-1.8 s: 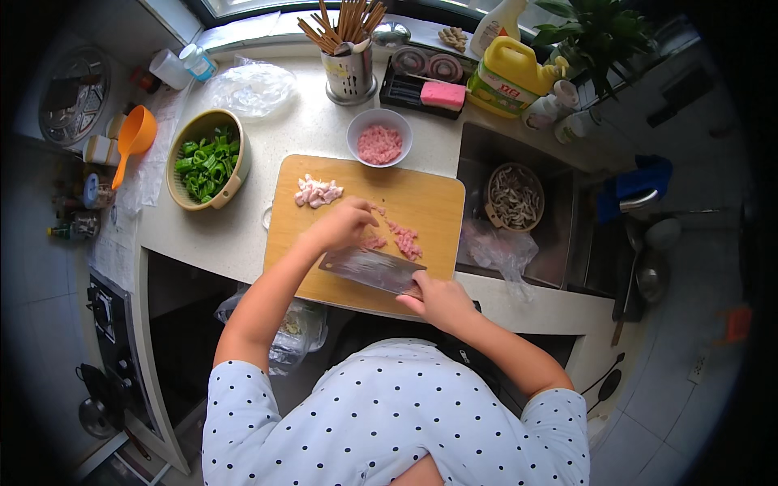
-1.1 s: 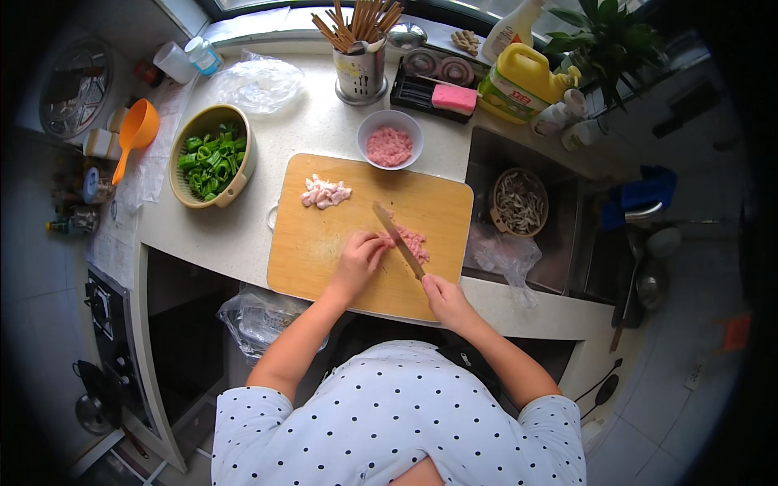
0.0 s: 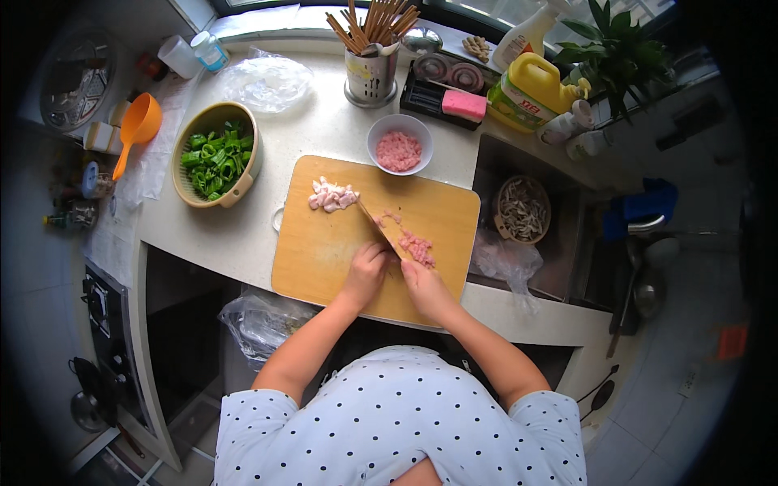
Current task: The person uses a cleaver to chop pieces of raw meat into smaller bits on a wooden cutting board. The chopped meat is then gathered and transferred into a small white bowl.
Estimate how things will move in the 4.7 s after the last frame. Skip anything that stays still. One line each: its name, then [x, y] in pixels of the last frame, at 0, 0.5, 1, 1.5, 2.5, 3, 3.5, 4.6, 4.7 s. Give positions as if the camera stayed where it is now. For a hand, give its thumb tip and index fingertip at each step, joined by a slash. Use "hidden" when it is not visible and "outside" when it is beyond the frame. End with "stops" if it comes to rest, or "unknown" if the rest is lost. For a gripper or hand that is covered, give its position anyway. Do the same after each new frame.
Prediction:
steel cleaver: [384, 232] [401, 263] [405, 258] [391, 250] [393, 249] [405, 255] [397, 257] [402, 266] [401, 266]
right hand: [402, 264]/[400, 268] [427, 294]/[424, 298] [431, 293]/[427, 299] [414, 278]/[412, 289] [419, 280]/[420, 286] [430, 285]/[424, 287] [422, 284]/[421, 289] [429, 293]/[426, 298] [428, 293]/[426, 299]

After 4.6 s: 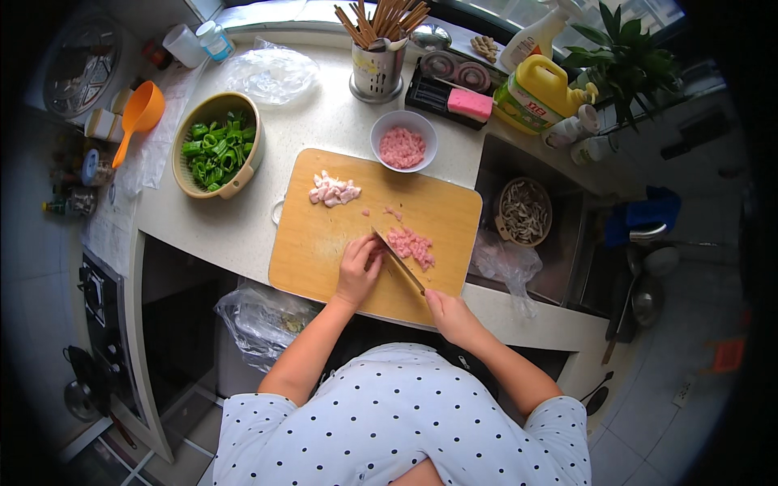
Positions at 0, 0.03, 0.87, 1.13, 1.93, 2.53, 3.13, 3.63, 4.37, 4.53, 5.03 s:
steel cleaver: [401, 264] [401, 263] [396, 258] [391, 260] [391, 264] [391, 259] [403, 249] [382, 263] [397, 253] [400, 250] [404, 250]
pink raw meat pieces: [382, 245] [381, 245] [382, 252] [383, 251] [382, 255] [380, 254] [377, 257] [374, 257] [372, 258] [372, 256] [382, 245]
right hand: [427, 292]/[424, 297] [427, 292]/[424, 298] [423, 291]/[420, 297] [413, 292]/[413, 295] [416, 295]/[414, 295] [418, 288]/[415, 294] [422, 279]/[422, 289] [405, 292]/[404, 296] [423, 282]/[421, 296] [425, 280]/[423, 297] [428, 280]/[428, 296]

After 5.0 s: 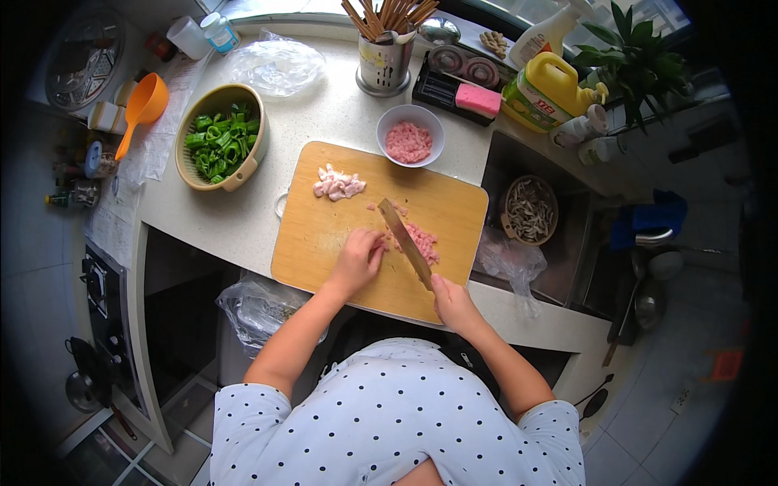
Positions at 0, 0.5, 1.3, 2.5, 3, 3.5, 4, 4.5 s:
steel cleaver: [408, 245] [400, 247] [397, 247] [420, 241] [401, 255] [376, 232] [394, 254] [412, 243]
right hand: [432, 276]/[431, 293] [427, 281]/[426, 292] [416, 278]/[416, 284] [440, 277]/[438, 297] [429, 286]/[426, 287] [402, 267]/[403, 271] [422, 285]/[421, 290] [432, 275]/[429, 290]

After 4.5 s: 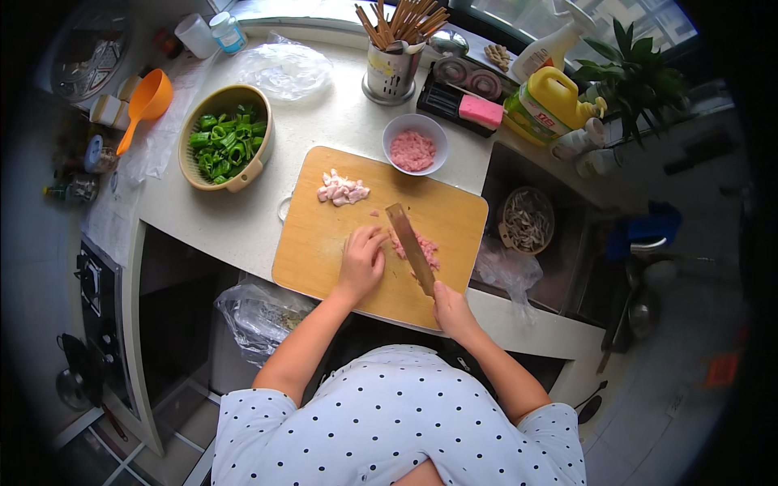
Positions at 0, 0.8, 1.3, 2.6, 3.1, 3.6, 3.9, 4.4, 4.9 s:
steel cleaver: [413, 250] [412, 249] [393, 247] [386, 254] [377, 242] [376, 255] [390, 252] [360, 235] [396, 255]
pink raw meat pieces: [388, 238] [393, 248] [388, 249] [379, 251] stops
left hand: [383, 248]/[386, 241] [387, 255]/[389, 246] [383, 255]/[385, 249] [374, 260]/[376, 254] [371, 262]/[373, 255] [367, 262]/[371, 252] [373, 260]/[374, 254] [376, 265]/[376, 259] [372, 258]/[373, 254]
right hand: [433, 282]/[428, 297] [434, 284]/[430, 307] [410, 278]/[407, 282] [416, 286]/[411, 291] [402, 272]/[400, 278] [396, 284]/[397, 287] [410, 280]/[409, 286] [388, 270]/[389, 271] [424, 289]/[424, 299]

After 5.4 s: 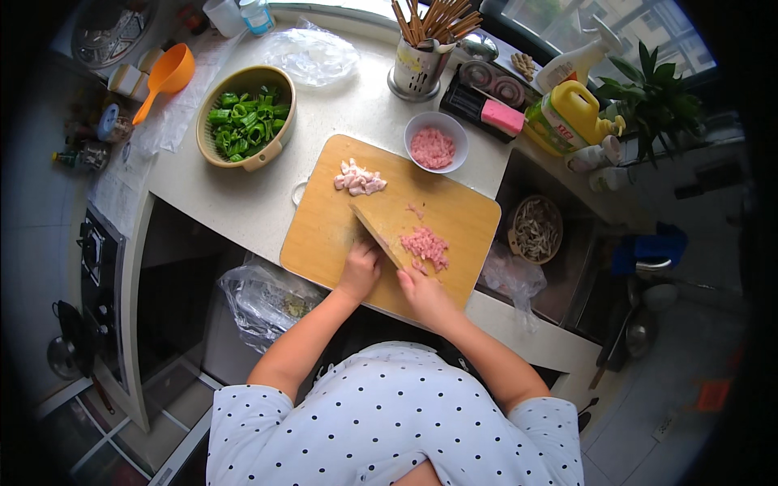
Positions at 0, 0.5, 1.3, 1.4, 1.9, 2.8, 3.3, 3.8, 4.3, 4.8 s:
steel cleaver: [378, 238] [395, 261] [371, 238] [365, 227] [377, 252] [421, 247] [406, 261] [402, 243] [378, 233] [391, 259]
right hand: [400, 273]/[403, 277] [419, 288]/[419, 292] [394, 270]/[396, 280] [391, 264]/[393, 273] [399, 282]/[400, 289] [442, 283]/[433, 307] [431, 295]/[427, 298] [421, 274]/[417, 281] [402, 270]/[401, 278] [412, 289]/[411, 297]

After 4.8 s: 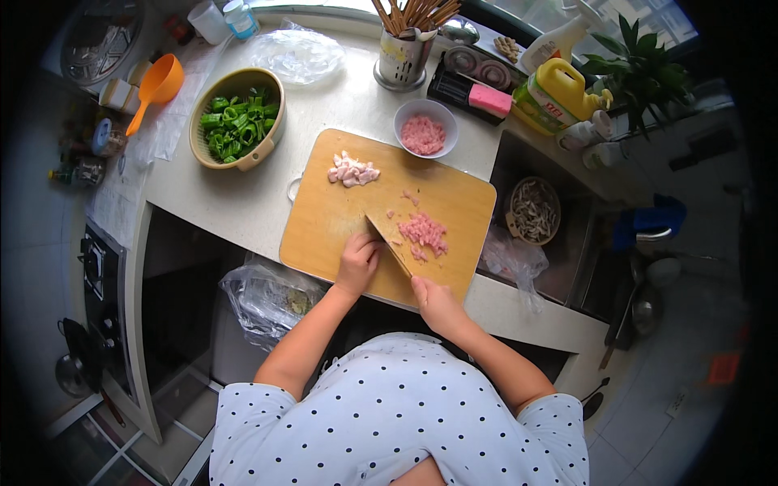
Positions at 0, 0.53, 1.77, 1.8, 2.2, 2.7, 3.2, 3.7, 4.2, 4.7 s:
steel cleaver: [390, 248] [392, 241] [396, 238] [391, 231] [426, 229] [452, 226] [466, 225] [429, 225] [399, 218] [404, 213]
pink raw meat pieces: [382, 243] [375, 247] [388, 233] [388, 233] [409, 234] [424, 236] [425, 230] [419, 232] [406, 226] [406, 226]
left hand: [376, 248]/[379, 243] [365, 251]/[367, 244] [384, 240]/[384, 235] [384, 239]/[384, 235] [390, 226]/[392, 221] [424, 258]/[429, 224] [428, 240]/[426, 221] [417, 242]/[419, 217] [381, 245]/[381, 239] [362, 254]/[365, 250]
right hand: [412, 276]/[412, 286] [417, 277]/[414, 285] [414, 270]/[412, 277] [410, 266]/[408, 273] [442, 266]/[435, 283] [469, 263]/[454, 285] [479, 265]/[458, 280] [444, 261]/[439, 262] [424, 251]/[421, 253] [427, 248]/[427, 255]

